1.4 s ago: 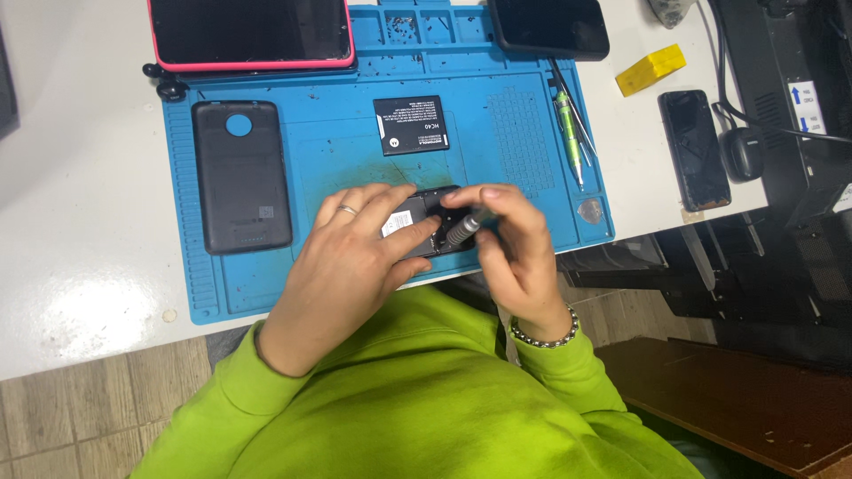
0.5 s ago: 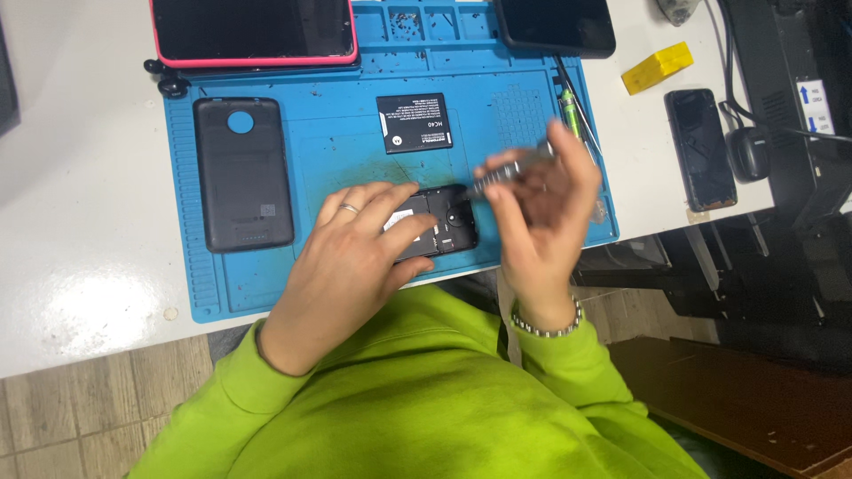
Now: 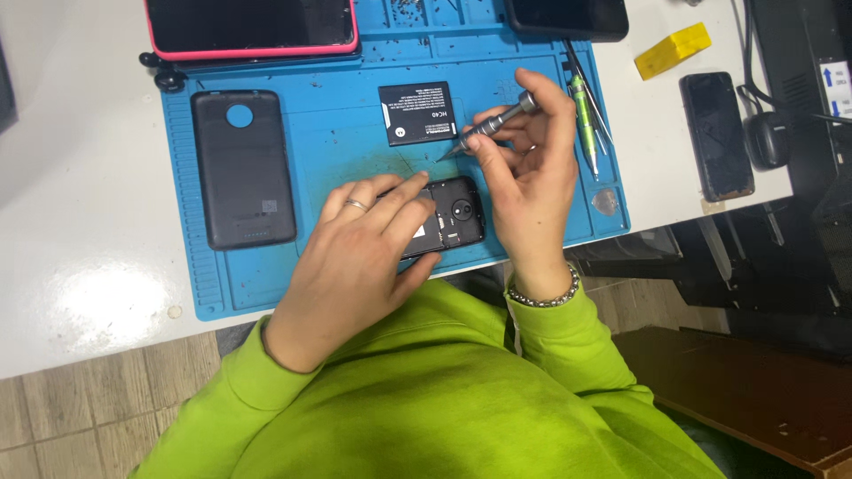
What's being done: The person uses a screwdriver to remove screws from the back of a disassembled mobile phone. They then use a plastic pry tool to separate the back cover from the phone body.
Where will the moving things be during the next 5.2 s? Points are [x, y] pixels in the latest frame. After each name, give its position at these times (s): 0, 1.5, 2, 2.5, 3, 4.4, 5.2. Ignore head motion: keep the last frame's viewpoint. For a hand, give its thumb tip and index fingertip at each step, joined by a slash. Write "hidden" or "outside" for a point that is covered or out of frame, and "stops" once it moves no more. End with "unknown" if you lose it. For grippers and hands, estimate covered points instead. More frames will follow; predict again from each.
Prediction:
silver precision screwdriver: [489, 126] [541, 176] [536, 176] [540, 175] [532, 197] [527, 209] [520, 206]
left hand: [437, 256]/[430, 211] [446, 251]/[423, 212] [459, 267]/[444, 205] [457, 262]/[436, 189] [441, 258]/[445, 205] [441, 257]/[448, 215] [440, 258]/[447, 215]
right hand: [473, 136]/[521, 80] [527, 186]/[595, 132] [523, 184]/[591, 130] [528, 183]/[596, 129] [518, 205]/[554, 159] [500, 229]/[543, 174] [509, 223]/[534, 167]

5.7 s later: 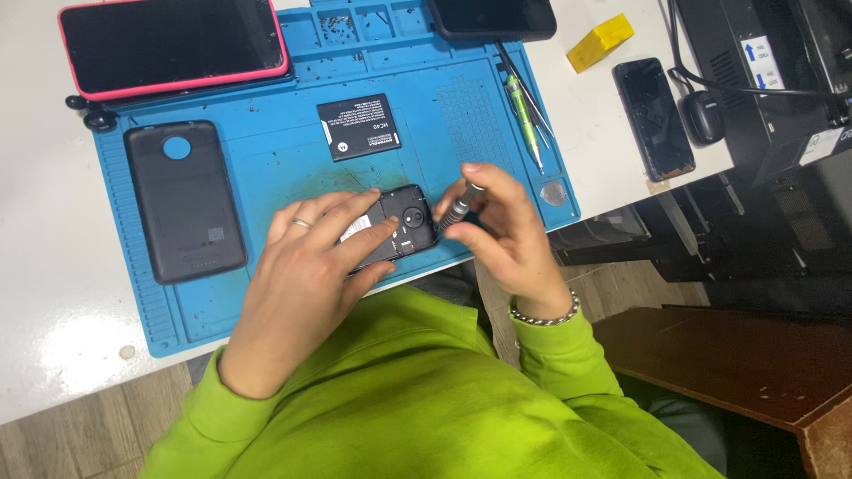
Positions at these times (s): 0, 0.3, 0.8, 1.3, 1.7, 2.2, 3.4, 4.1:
right hand: [449, 230]/[465, 172] [441, 230]/[467, 166] [446, 232]/[466, 178] [452, 228]/[469, 175] [449, 230]/[465, 178] [463, 237]/[459, 191] [448, 236]/[459, 182] [447, 236]/[457, 176]

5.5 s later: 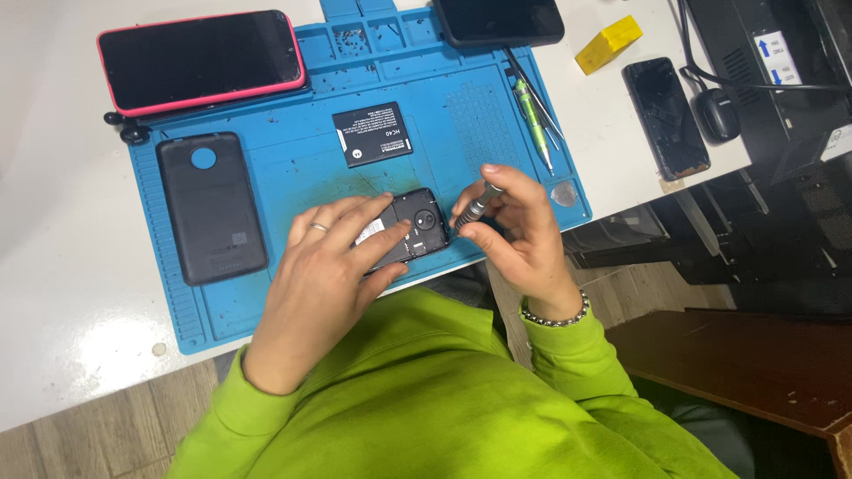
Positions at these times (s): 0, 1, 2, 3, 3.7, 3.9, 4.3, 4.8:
right hand: [465, 227]/[484, 173] [467, 233]/[486, 182] [466, 231]/[480, 174] [454, 236]/[472, 176] [460, 235]/[470, 178] [437, 248]/[477, 172] [453, 243]/[470, 178] [464, 231]/[473, 171]

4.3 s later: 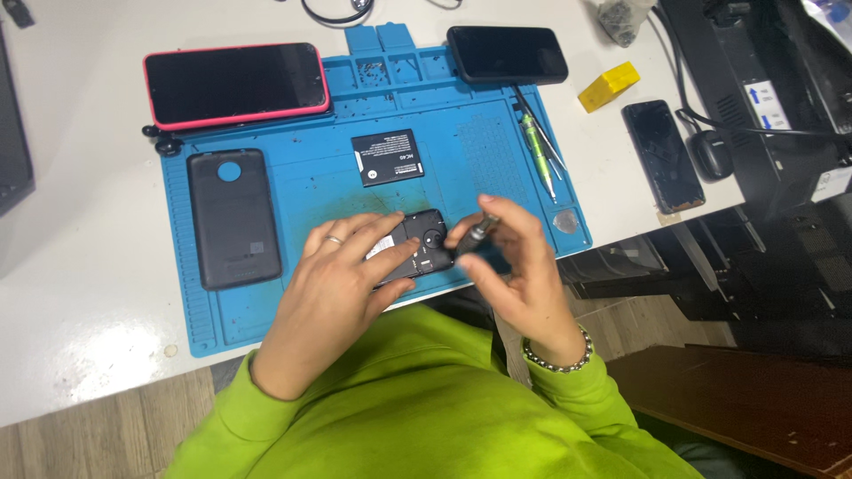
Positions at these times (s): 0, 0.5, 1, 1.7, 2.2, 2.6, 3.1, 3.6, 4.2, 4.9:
silver precision screwdriver: [475, 234] [475, 229] [480, 229] [436, 154] [446, 152] [448, 150] [454, 149] [475, 139] [486, 141] [482, 261]
left hand: [412, 284]/[415, 246] [411, 283]/[414, 245] [412, 285]/[416, 244] [412, 282]/[415, 243] [414, 281]/[419, 242] [428, 280]/[427, 218] [436, 278]/[433, 204] [432, 277]/[424, 196] [421, 284]/[412, 219] [417, 281]/[412, 224]
right hand: [462, 260]/[481, 199] [472, 249]/[484, 193] [477, 248]/[491, 191] [426, 168]/[459, 106] [440, 164]/[471, 108] [443, 167]/[470, 110] [449, 160]/[483, 107] [464, 152]/[511, 99] [474, 151]/[531, 101] [464, 273]/[520, 230]

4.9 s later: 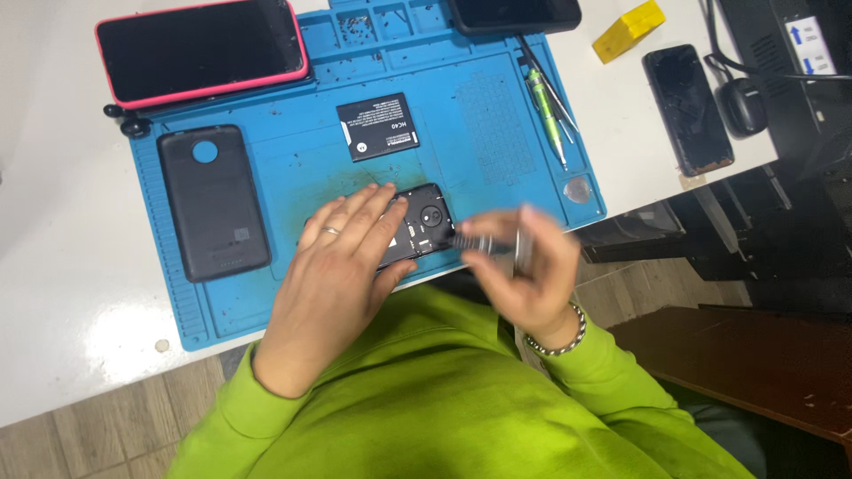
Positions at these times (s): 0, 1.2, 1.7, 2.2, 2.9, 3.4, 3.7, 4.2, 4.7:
silver precision screwdriver: [482, 245] [457, 209] [431, 186] stops
right hand: [463, 256]/[522, 210] [440, 224]/[489, 162] [415, 200]/[455, 136] [418, 203]/[459, 139] [418, 204]/[460, 139] stops

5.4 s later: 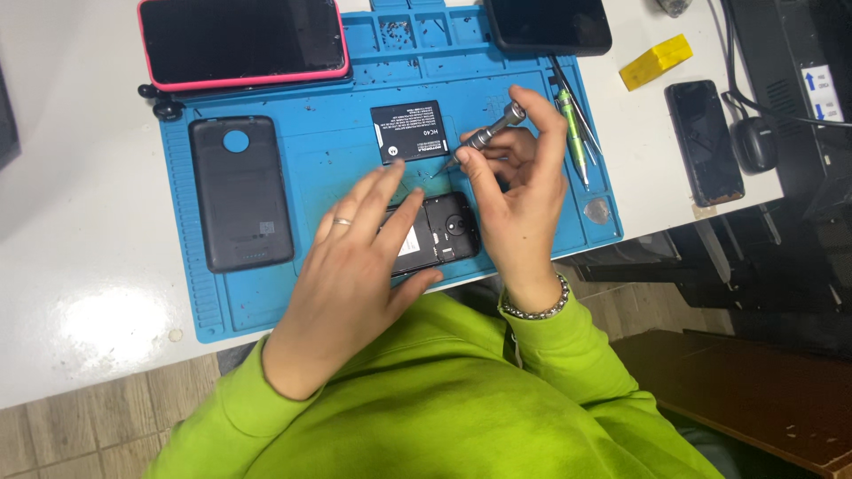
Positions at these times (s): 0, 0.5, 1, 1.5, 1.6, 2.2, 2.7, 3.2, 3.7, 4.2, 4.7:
silver precision screwdriver: [479, 138] [483, 141] [531, 163] [520, 192] [519, 198] [516, 199] [518, 194] [545, 185] [578, 174] [584, 173] [539, 184]
left hand: [439, 276]/[419, 193] [462, 266]/[434, 174] [459, 264]/[416, 157] [451, 266]/[452, 214] [450, 265]/[451, 213] [446, 263]/[450, 215] [448, 264]/[450, 214] [456, 263]/[449, 214] [451, 232]/[467, 233] [462, 228]/[468, 229] [454, 265]/[472, 241]
right hand: [463, 147]/[512, 97] [466, 150]/[514, 97] [517, 168]/[581, 119] [503, 202]/[555, 148] [501, 208]/[551, 159] [497, 209]/[544, 158] [501, 202]/[548, 151] [527, 183]/[590, 137] [576, 171]/[634, 126] [583, 172]/[644, 129] [520, 191]/[567, 134]

